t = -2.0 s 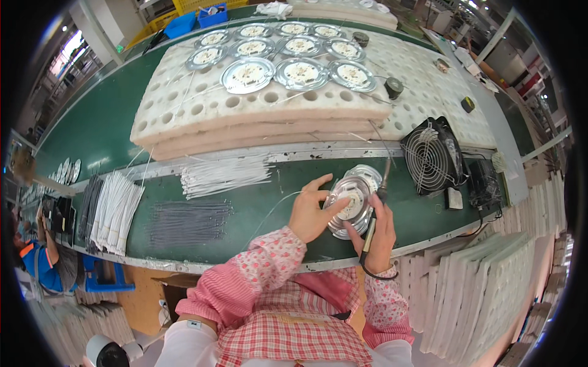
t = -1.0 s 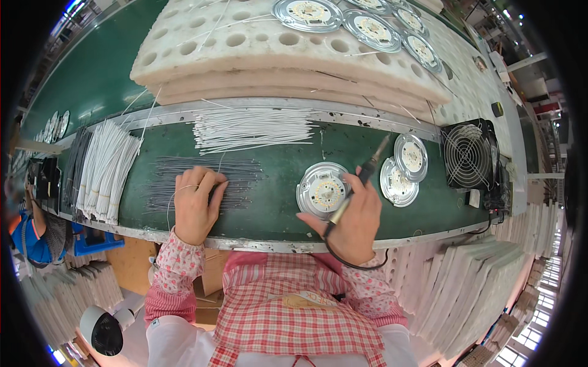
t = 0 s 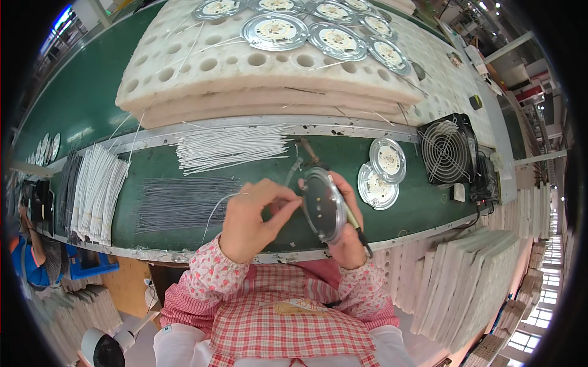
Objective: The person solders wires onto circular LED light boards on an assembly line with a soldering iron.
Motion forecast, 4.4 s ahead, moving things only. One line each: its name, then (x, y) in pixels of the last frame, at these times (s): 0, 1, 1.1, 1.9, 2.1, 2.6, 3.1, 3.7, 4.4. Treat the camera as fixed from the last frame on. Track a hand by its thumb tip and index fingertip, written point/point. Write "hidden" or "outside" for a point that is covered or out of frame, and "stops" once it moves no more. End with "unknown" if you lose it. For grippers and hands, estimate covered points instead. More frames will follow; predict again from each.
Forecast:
round silver LED board: (322, 205) (319, 211) (319, 211) (304, 212) (304, 207) (311, 206) stops
soldering iron: (338, 197) (335, 200) (334, 199) (327, 197) (326, 196) (365, 238) (360, 237) (363, 232) (363, 231)
thin silver solder wire: (225, 197) (227, 205) (227, 205) (242, 196) (242, 191) (227, 206) (236, 207) (239, 206) (240, 228)
gray lead wire: (294, 171) (302, 188) (302, 188) (303, 180) (309, 176) hidden hidden hidden hidden
left hand: (292, 206)/(291, 200) (300, 216)/(304, 205) (300, 216)/(303, 206) (306, 212)/(291, 204) (310, 210)/(295, 202) (288, 215)/(282, 220) (296, 224)/(288, 227) (299, 220)/(294, 220) (283, 220)/(304, 204)
right hand: (349, 227)/(328, 171) (334, 248)/(323, 180) (321, 254)/(324, 181) (289, 238)/(319, 190) (289, 236)/(320, 185) (355, 234)/(352, 222) (351, 239)/(343, 228) (354, 232)/(345, 223) (357, 225)/(346, 219)

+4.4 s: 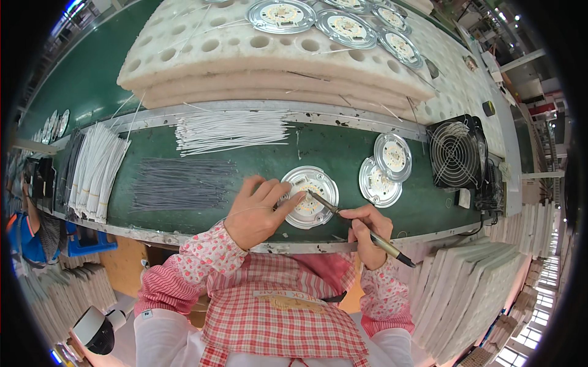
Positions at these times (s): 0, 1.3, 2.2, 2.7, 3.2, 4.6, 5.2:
round silver LED board: (308, 196) (338, 197) (318, 199) (320, 196) (309, 208) (307, 204) (310, 203)
soldering iron: (361, 228) (368, 212) (355, 203) (344, 190) (336, 203) (344, 209) (355, 243)
thin silver solder wire: (234, 214) (221, 138) (250, 176) (239, 183) (244, 182) (270, 183) (236, 186)
gray lead wire: hidden hidden hidden (307, 177) (301, 168) (299, 156) (297, 156)
white lead wire: hidden hidden (287, 198) (291, 195) (227, 211) (218, 198) (219, 199)
left hand: (279, 209)/(302, 194) (285, 144)/(288, 138) (303, 202)/(307, 192) (303, 199)/(308, 190) (306, 204)/(295, 199) (304, 202)/(304, 195) (291, 206)/(281, 206)
right hand: (355, 221)/(344, 214) (347, 212)/(357, 200) (311, 232)/(343, 188) (300, 231)/(337, 169) (297, 229)/(333, 185) (322, 215)/(343, 185) (343, 233)/(343, 222)

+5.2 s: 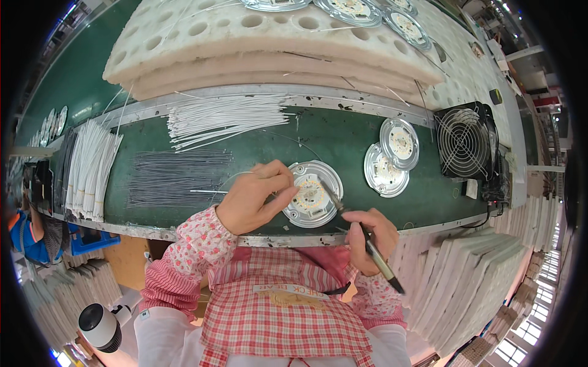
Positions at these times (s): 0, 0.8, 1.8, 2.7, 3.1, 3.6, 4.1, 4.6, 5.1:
round silver LED board: (311, 194) (311, 194) (311, 194) (311, 194) (318, 184) (313, 180) (293, 187) stops
soldering iron: (361, 236) (366, 233) (368, 222) (357, 202) (350, 193) (345, 190) (346, 231) stops
thin silver solder wire: (234, 176) (245, 177) (256, 176) (243, 203) (237, 160) (237, 152) (230, 203) (235, 207) (227, 195)
left hand: (293, 196)/(282, 196) (300, 204)/(291, 202) (309, 200)/(301, 197) (284, 206)/(309, 185) (285, 189)/(309, 178) (285, 176)/(304, 171) (285, 210)/(281, 205) (288, 207)/(287, 199) (284, 197)/(283, 189)
right hand: (348, 224)/(348, 213) (355, 224)/(348, 216) (358, 220)/(352, 212) (327, 219)/(348, 190) (306, 214)/(348, 170) (299, 201)/(344, 170) (328, 226)/(338, 220) (338, 226)/(338, 215) (338, 225)/(334, 218)

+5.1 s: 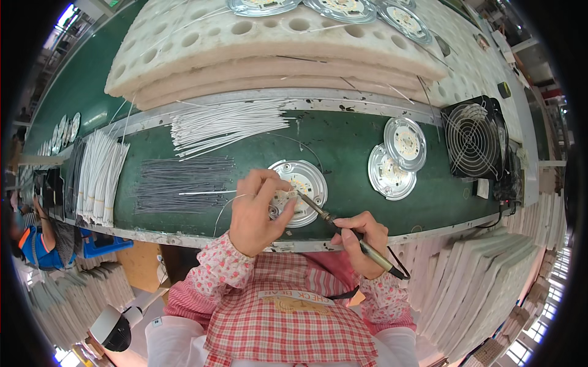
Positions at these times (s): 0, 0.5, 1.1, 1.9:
round silver LED board: (296, 193) (296, 193) (315, 191) (189, 24)
soldering iron: (352, 235) (352, 240) (352, 196) (402, 198)
thin silver solder wire: (230, 201) (227, 195) (225, 158) hidden
white lead wire: (211, 193) (211, 193) (208, 190) (110, 72)
left hand: (287, 202)/(286, 194) (289, 198)/(287, 195) (288, 160)/(291, 153) (173, 18)/(162, 1)
right hand: (342, 230)/(338, 223) (341, 237)/(340, 226) (302, 222)/(351, 166) (367, 205)/(407, 178)

